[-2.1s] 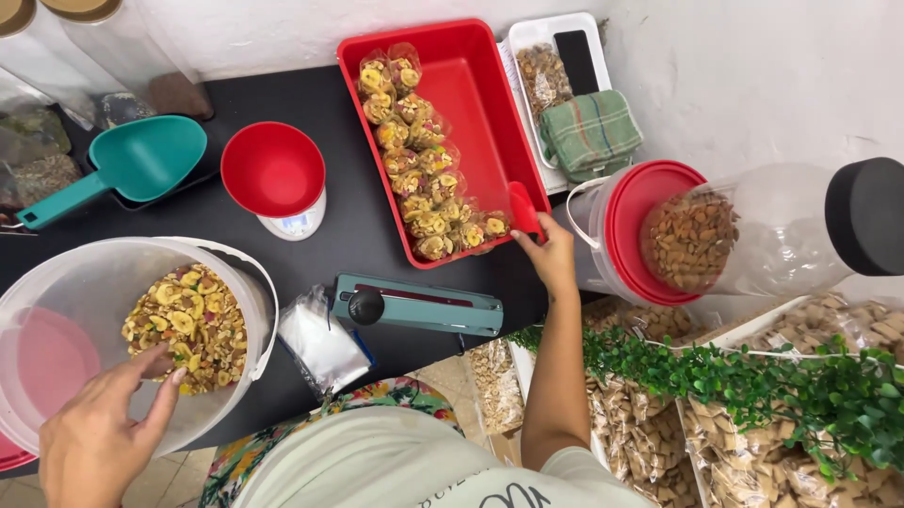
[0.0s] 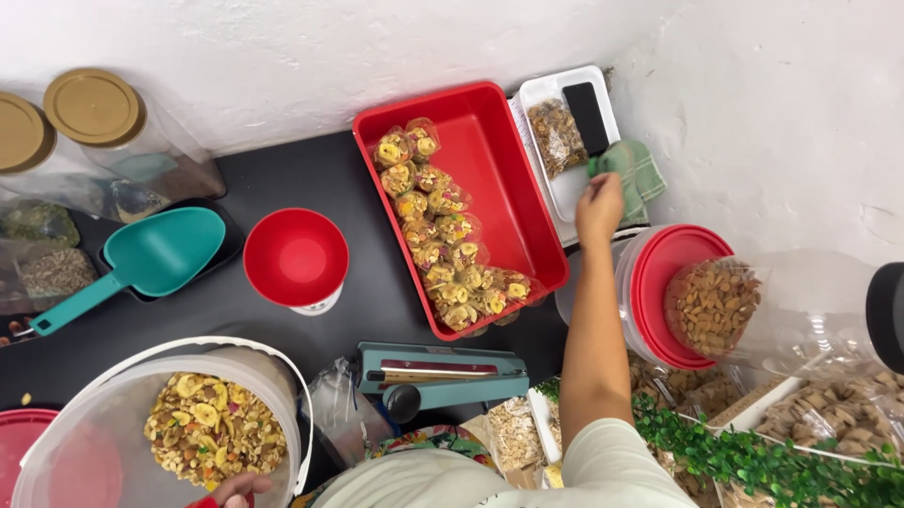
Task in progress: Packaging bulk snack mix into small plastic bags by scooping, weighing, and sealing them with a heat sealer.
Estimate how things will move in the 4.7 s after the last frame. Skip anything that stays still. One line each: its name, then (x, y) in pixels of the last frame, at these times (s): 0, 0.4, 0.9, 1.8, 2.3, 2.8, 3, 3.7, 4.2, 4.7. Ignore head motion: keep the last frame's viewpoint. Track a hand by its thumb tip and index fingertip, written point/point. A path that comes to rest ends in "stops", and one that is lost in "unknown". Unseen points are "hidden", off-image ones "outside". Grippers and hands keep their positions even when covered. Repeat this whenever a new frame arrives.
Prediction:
small red scoop: (209, 502) (145, 503) (212, 489) outside outside outside outside outside (562, 405) (547, 360)
green-handled scissors: hidden (573, 214) (296, 416) outside outside outside outside outside hidden hidden
left hand: (236, 492)/(255, 475) (238, 465)/(266, 443) (282, 491)/(271, 455) outside outside outside outside (355, 474)/(351, 432) (375, 444)/(353, 400) (350, 416)/(341, 395)
right hand: (593, 190)/(594, 183) (575, 259)/(581, 266) (334, 507)/outside outside outside outside outside (514, 503)/outside (565, 397)/(552, 405) (536, 388)/(540, 359)

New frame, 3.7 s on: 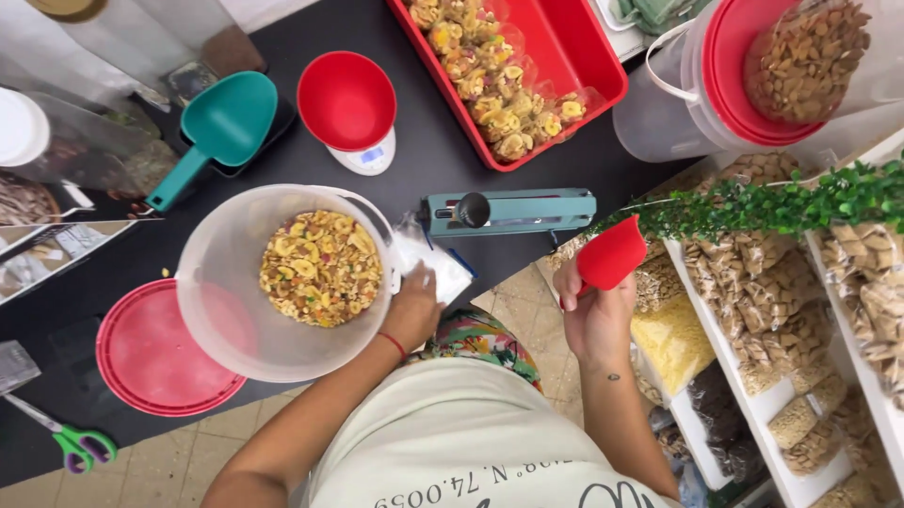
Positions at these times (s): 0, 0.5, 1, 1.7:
small red scoop: (609, 258) (637, 170) (615, 158) (470, 125)
left hand: (443, 303)/(432, 271) (456, 276)/(428, 241) (428, 261)/(416, 246) (429, 272)/(436, 255)
right hand: (598, 254)/(585, 274) (640, 161)/(626, 174) (606, 186)/(607, 161) (496, 139)/(510, 143)

